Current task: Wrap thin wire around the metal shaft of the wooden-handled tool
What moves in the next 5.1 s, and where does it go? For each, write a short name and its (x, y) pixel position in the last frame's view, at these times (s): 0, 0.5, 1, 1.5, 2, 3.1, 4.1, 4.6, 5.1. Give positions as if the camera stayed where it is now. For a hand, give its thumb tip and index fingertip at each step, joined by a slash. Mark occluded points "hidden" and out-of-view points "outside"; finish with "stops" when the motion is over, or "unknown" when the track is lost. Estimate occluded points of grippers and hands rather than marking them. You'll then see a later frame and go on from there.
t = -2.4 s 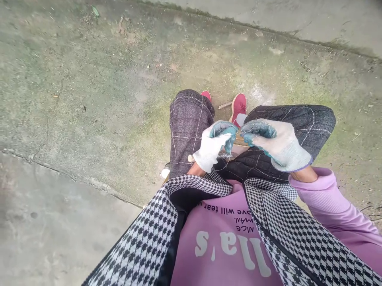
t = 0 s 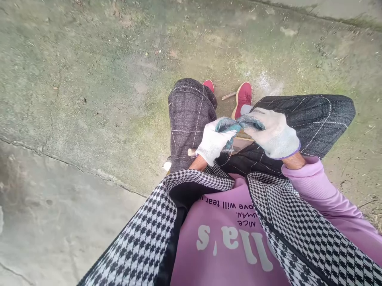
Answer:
thin wire: (233, 145) (233, 144) (233, 144) (231, 142) (231, 144) (233, 130) (228, 146) (239, 126) (227, 145)
left hand: (241, 126)/(236, 128) (240, 125)/(235, 122) (239, 127)/(235, 125) (237, 120)/(231, 125) (238, 125)/(231, 129) (237, 126)/(225, 129) (236, 128)/(230, 128) (235, 132)/(233, 128) (235, 129)/(230, 129)

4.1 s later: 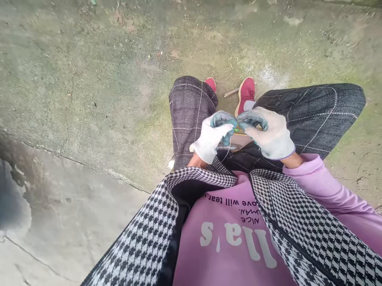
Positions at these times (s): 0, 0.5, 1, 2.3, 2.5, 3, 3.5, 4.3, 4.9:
thin wire: (230, 143) (240, 122) (229, 142) (227, 143) (230, 142) (226, 142) (229, 142) stops

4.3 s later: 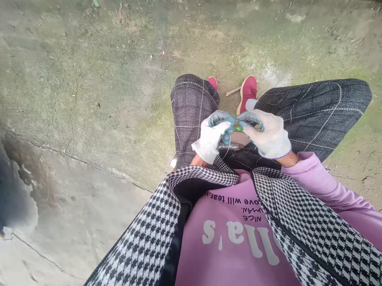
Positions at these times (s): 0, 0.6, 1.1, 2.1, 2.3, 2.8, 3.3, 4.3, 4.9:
thin wire: (230, 139) (233, 140) (233, 139) (231, 139) (232, 139) (238, 139) (243, 124) (245, 125) (248, 127)
left hand: (237, 118)/(228, 123) (237, 122)/(231, 123) (239, 121)/(231, 123) (237, 115)/(229, 122) (238, 116)/(230, 122) (240, 125)/(239, 120) (243, 128)/(239, 127) (239, 132)/(237, 131) (244, 129)/(241, 131)
right hand: (241, 125)/(236, 121) (238, 129)/(238, 127) (241, 126)/(237, 126) (240, 126)/(237, 125) (242, 125)/(238, 122) (240, 119)/(248, 122) (244, 124)/(248, 125) (251, 123)/(251, 126) (250, 126)/(249, 127)

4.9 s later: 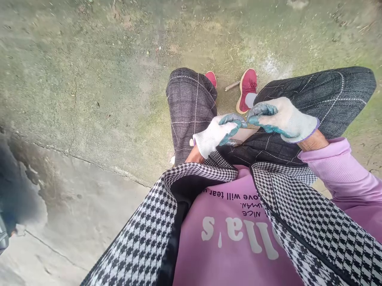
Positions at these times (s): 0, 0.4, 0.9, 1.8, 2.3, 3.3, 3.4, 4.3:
right hand: (248, 121)/(248, 122) (250, 118)/(251, 119) (247, 117)/(247, 115) (247, 122)/(249, 123) (245, 121)/(250, 122) (245, 119)/(246, 124) (244, 114)/(246, 119) (248, 127)/(252, 133)

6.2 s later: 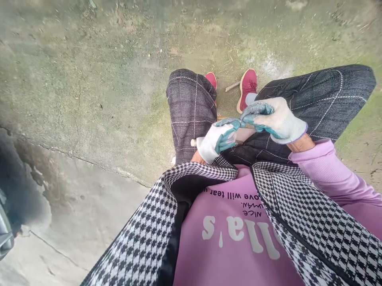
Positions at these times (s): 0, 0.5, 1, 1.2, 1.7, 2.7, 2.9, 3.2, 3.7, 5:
thin wire: (241, 122) (241, 125) (241, 125) (242, 123) (239, 118) (243, 122) (245, 122) (244, 123) (244, 116) (234, 125)
right hand: (244, 120)/(244, 120) (241, 124)/(244, 122) (245, 127)/(243, 127) (239, 124)/(248, 126) (240, 117)/(244, 122) (252, 120)/(251, 123) (252, 121)/(251, 124) (245, 125)/(247, 128) (257, 112)/(249, 112) (238, 129)/(237, 131)

